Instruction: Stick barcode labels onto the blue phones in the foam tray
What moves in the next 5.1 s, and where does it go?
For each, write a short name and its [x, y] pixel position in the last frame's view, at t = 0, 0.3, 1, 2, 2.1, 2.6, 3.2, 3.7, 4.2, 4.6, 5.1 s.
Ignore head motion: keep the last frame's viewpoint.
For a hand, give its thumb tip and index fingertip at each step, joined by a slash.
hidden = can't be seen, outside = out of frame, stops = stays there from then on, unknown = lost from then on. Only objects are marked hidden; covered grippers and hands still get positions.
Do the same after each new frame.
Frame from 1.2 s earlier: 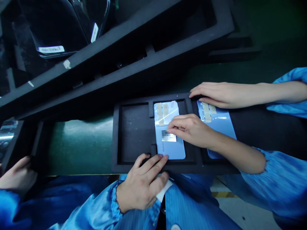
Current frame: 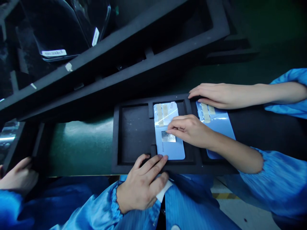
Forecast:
barcode label: [168, 137] [169, 137] [169, 136] [168, 137] [167, 137] [168, 136] [168, 141] [169, 130] [171, 139] [168, 136] [169, 136]
white label backing strip: [164, 190] [164, 191] [164, 190] [165, 190] [166, 190] [167, 189] [170, 188] [154, 164] [135, 162] stops
left hand: [161, 190]/[167, 176] [161, 189]/[167, 176] [161, 189]/[167, 176] [159, 183]/[167, 174] [159, 184]/[167, 174] [162, 183]/[168, 172] [163, 176]/[168, 170] [151, 160]/[159, 157] [144, 136]/[153, 134] [141, 136]/[152, 133] [139, 136]/[152, 134]
right hand: [167, 130]/[170, 133] [167, 131]/[170, 133] [168, 130]/[169, 134] [170, 130]/[168, 133] [170, 130]/[168, 133] [169, 131]/[169, 132] [171, 136]/[172, 139] [171, 127]/[172, 128] [171, 135]/[173, 134] [168, 132]/[170, 133] [167, 131]/[171, 134]

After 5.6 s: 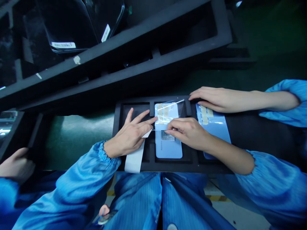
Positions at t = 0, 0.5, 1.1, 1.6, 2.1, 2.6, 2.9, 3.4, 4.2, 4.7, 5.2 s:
left hand: [139, 134]/[152, 132] [139, 134]/[151, 132] [139, 133]/[151, 132] [139, 133]/[152, 132] [143, 132]/[151, 133] [146, 131]/[152, 132] [148, 131]/[152, 132] stops

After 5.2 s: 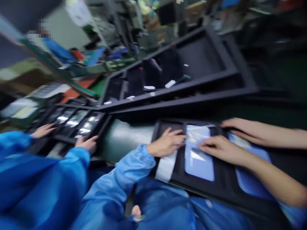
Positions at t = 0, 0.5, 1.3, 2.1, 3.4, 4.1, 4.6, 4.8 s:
white label backing strip: [166, 166] [171, 176] [181, 198] [181, 197] [168, 162] stops
left hand: [184, 147]/[190, 146] [179, 156]/[184, 157] [172, 187]/[186, 186] [178, 187]/[184, 186] [198, 136]/[186, 128] [197, 134]/[186, 128] stops
right hand: [194, 144]/[194, 147] [204, 152]/[202, 156] [203, 151]/[201, 155] [205, 147]/[203, 151] [264, 195]/[255, 185] [257, 192]/[251, 181] [228, 170]/[227, 159] [220, 166]/[219, 154]

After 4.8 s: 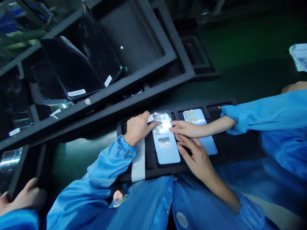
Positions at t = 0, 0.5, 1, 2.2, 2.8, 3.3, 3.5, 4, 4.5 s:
light blue phone: [166, 138] [187, 127] hidden outside hidden hidden hidden hidden [119, 202]
barcode label: [165, 142] [189, 133] hidden outside hidden hidden hidden hidden outside
white label backing strip: [139, 161] [167, 160] [260, 121] [292, 76] [300, 74] [305, 71] [303, 68] outside outside
left hand: [159, 122]/[147, 119] [189, 95]/[181, 100] unknown
right hand: [179, 146]/[177, 135] [206, 139]/[201, 122] outside outside outside outside outside unknown

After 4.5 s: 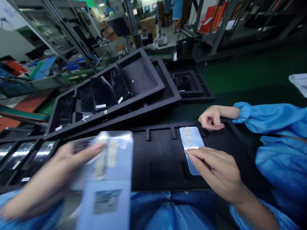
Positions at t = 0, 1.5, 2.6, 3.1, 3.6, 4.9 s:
light blue phone: [107, 188] [163, 153] stops
barcode label: [106, 201] [158, 154] stops
white label backing strip: [77, 188] [123, 170] stops
left hand: [110, 141]/[114, 141] [143, 146]/[145, 147] [148, 144]/[152, 145] stops
right hand: [193, 156]/[187, 154] [169, 143]/[163, 140] [163, 149]/[162, 150] [163, 150]/[163, 152] [162, 150]/[163, 152] [160, 151]/[163, 153]

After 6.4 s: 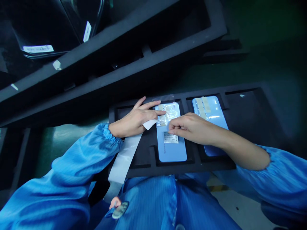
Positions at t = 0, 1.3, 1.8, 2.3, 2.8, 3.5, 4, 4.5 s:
right hand: [170, 131]/[174, 136] [170, 131]/[175, 136] [169, 131]/[175, 136] [170, 130]/[176, 135] [173, 130]/[177, 135] [191, 119]/[191, 123] [226, 169]/[227, 133] [178, 141]/[194, 96]

